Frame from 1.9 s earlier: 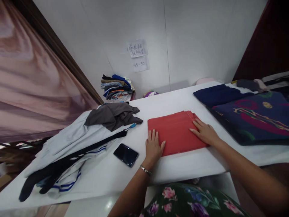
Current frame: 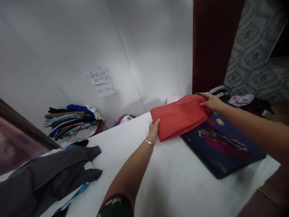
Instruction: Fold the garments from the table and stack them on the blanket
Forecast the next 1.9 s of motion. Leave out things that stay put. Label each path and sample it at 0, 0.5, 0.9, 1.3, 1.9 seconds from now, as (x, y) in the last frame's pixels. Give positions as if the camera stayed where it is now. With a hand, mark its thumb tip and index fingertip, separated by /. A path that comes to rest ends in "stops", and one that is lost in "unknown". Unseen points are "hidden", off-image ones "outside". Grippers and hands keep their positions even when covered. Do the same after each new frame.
folded red garment: (181, 116) (184, 111) (188, 111) stops
left hand: (160, 118)/(159, 119) (175, 118)/(173, 119) (177, 127)/(176, 127) (170, 143)/(169, 144) (119, 178)/(122, 177)

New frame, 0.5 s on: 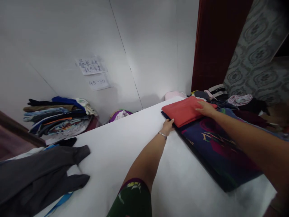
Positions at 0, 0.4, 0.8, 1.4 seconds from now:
left hand: (175, 117)/(173, 118) (177, 127)/(176, 128) (169, 147)/(168, 148) (107, 191)/(111, 189)
right hand: (196, 107)/(198, 102) (179, 120)/(179, 114) (181, 131)/(179, 123) (166, 200)/(158, 189)

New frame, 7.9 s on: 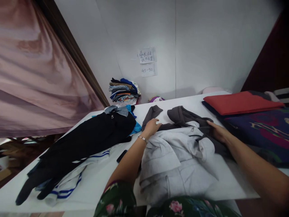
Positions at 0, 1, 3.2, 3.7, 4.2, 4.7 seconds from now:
light grey hoodie with dark sleeves: (178, 157) (174, 135) (181, 154) (182, 151) (182, 149) (183, 153)
left hand: (160, 124)/(158, 122) (150, 94)/(145, 93) (148, 132)/(145, 133) (151, 130)/(148, 127) stops
right hand: (205, 123)/(202, 126) (185, 74)/(191, 65) unknown

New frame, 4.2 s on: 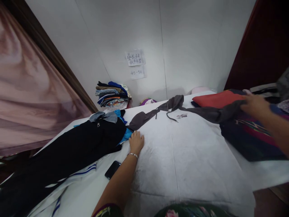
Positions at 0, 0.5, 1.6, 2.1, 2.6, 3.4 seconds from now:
light grey hoodie with dark sleeves: (176, 152) (177, 156) (189, 150) (183, 156) (183, 156) (179, 152)
left hand: (142, 136)/(140, 133) (142, 136)/(140, 133) (144, 153)/(139, 144) (135, 158)/(132, 150) (156, 144)/(152, 137) (149, 139)/(145, 134)
right hand: (235, 106)/(232, 104) (216, 137)/(222, 130) (230, 145)/(227, 131) unknown

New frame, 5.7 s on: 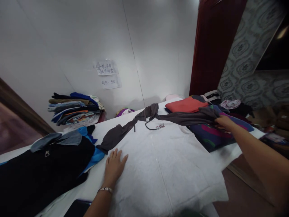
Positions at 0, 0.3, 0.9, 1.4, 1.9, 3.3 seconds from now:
light grey hoodie with dark sleeves: hidden (158, 160) (162, 164) (166, 169) (166, 167) (149, 166)
left hand: (125, 156)/(121, 151) (125, 156)/(120, 151) (125, 156)/(120, 152) (183, 137)/(181, 132) (166, 107)/(167, 108) (128, 126)/(126, 129)

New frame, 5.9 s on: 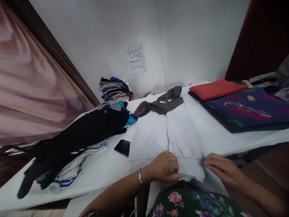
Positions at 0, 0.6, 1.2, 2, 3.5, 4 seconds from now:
light grey hoodie with dark sleeves: (166, 136) (168, 137) (167, 132) (164, 121) (164, 125) (165, 129)
left hand: (181, 173)/(175, 171) (173, 130)/(172, 129) (143, 110)/(139, 107) (168, 133)/(174, 133) (181, 148)/(192, 133) (187, 135)/(185, 126)
right hand: (207, 162)/(202, 161) (177, 128)/(176, 123) (173, 108)/(175, 105) (173, 108)/(174, 104) unknown

